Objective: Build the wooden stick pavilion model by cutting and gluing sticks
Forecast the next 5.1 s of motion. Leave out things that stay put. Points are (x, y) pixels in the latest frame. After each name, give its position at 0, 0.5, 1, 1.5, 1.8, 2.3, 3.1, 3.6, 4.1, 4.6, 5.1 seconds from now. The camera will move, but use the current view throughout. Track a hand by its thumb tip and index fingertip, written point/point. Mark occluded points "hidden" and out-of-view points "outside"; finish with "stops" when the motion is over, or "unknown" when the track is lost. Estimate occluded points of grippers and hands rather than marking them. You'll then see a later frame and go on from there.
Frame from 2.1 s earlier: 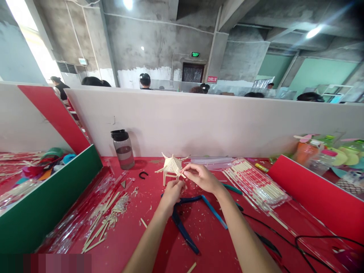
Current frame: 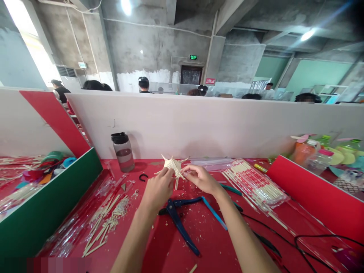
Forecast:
left hand: (172, 178)/(173, 176) (177, 180)/(179, 179) (178, 179)/(178, 180) (178, 178)/(178, 178) (165, 169)/(164, 170) (159, 170)/(158, 171) (164, 180)/(164, 179) (158, 175)/(156, 169) (163, 178)/(164, 172) (163, 178)/(164, 177) (162, 180)/(164, 178)
right hand: (183, 173)/(180, 175) (182, 174)/(180, 176) (182, 174)/(179, 175) (182, 174)/(180, 176) (183, 173)/(182, 176) (183, 175)/(181, 178) (187, 170)/(185, 172) (194, 164)/(191, 169) (192, 164)/(190, 165) (190, 171)/(190, 172) (192, 186)/(192, 185)

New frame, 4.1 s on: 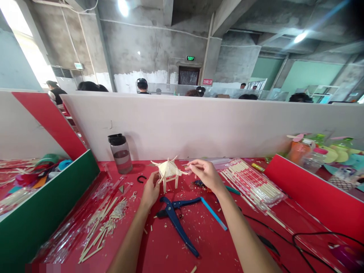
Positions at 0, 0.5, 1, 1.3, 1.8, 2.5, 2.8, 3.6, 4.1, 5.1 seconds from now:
left hand: (162, 179)/(162, 173) (162, 179)/(163, 178) (160, 182)/(163, 179) (159, 183)/(163, 179) (155, 182)/(156, 175) (170, 202)/(174, 198) (178, 187)/(179, 180) (177, 188)/(180, 186) (177, 187)/(179, 188) (175, 179)/(173, 180)
right hand: (190, 165)/(188, 166) (188, 172)/(189, 172) (191, 187)/(190, 186) (193, 193)/(191, 191) (191, 201)/(187, 199) (187, 202)/(186, 202) (190, 199)/(189, 197) (187, 196)/(183, 185) (187, 196)/(184, 185) (191, 195)/(186, 185)

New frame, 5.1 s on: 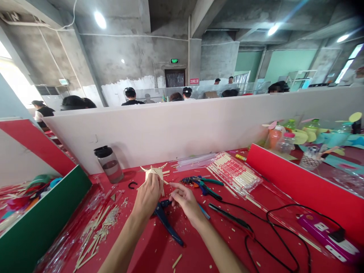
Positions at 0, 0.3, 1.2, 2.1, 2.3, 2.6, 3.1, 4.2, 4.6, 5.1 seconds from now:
left hand: (159, 181)/(158, 183) (161, 186)/(161, 185) (163, 186)/(164, 187) (162, 185)/(162, 186) (161, 185)/(162, 186) (157, 185)/(158, 187) (162, 186)/(164, 186) (157, 183)/(158, 185) (138, 196)/(136, 199) (132, 200)/(133, 199)
right hand: (171, 194)/(169, 185) (170, 192)/(168, 184) (169, 190)/(162, 183) (168, 193)/(160, 184) (170, 192)/(161, 183) (171, 191)/(161, 183) (170, 191)/(161, 183) (170, 192)/(161, 184) (171, 190)/(164, 184) (173, 187)/(174, 187)

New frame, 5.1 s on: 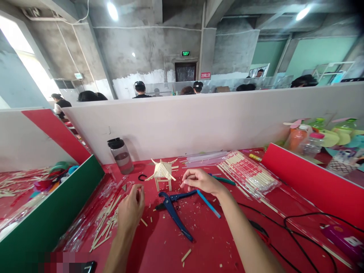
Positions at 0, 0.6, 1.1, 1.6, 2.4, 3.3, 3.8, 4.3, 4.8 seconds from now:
blue hot glue gun: (208, 178) (208, 178) (208, 178) (208, 178) (208, 178) (203, 178) (205, 177) (205, 168) (205, 157)
green-handled pliers: (224, 180) (224, 180) (224, 180) (224, 180) (221, 195) (203, 247) stops
left hand: (142, 191)/(143, 190) (173, 199)/(176, 197) (172, 199)/(175, 197) (165, 195)/(166, 196) (154, 190)/(154, 193) (154, 189)/(154, 193) (158, 189)/(157, 191) stops
right hand: (184, 182)/(185, 182) (173, 197)/(176, 194) (173, 195)/(176, 196) (179, 189)/(182, 190) (210, 184)/(211, 175) (201, 188)/(200, 177) (204, 183)/(212, 184) unknown

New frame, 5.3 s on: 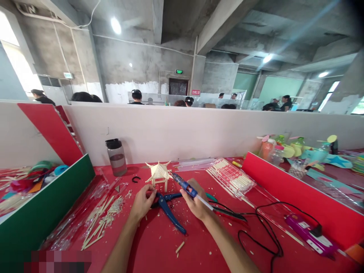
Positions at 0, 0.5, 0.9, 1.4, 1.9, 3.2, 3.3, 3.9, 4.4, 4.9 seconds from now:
blue hot glue gun: (188, 188) (186, 195) (187, 195) (191, 192) (190, 192) (191, 189) stops
dark blue pipe cutter: (165, 206) (165, 206) (165, 206) (166, 218) stops
left hand: (157, 189)/(156, 193) (157, 189)/(156, 191) (155, 191)/(155, 193) (161, 197)/(162, 200) (156, 190)/(155, 192) (160, 194)/(160, 196) stops
right hand: (183, 189)/(184, 192) (182, 196)/(184, 198) (182, 198)/(185, 198) (186, 194)/(188, 195) (185, 194)/(187, 196) (186, 189)/(189, 194) stops

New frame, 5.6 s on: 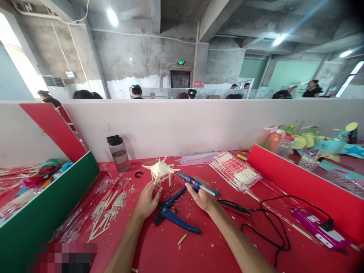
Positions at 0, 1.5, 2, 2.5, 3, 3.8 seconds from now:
blue hot glue gun: (193, 183) (195, 181) (194, 181) (194, 181) (193, 182) (204, 169)
right hand: (188, 183)/(190, 186) (189, 181)/(189, 186) (189, 182)/(189, 187) (188, 182)/(188, 188) (188, 184)/(187, 187) (205, 171)/(196, 180)

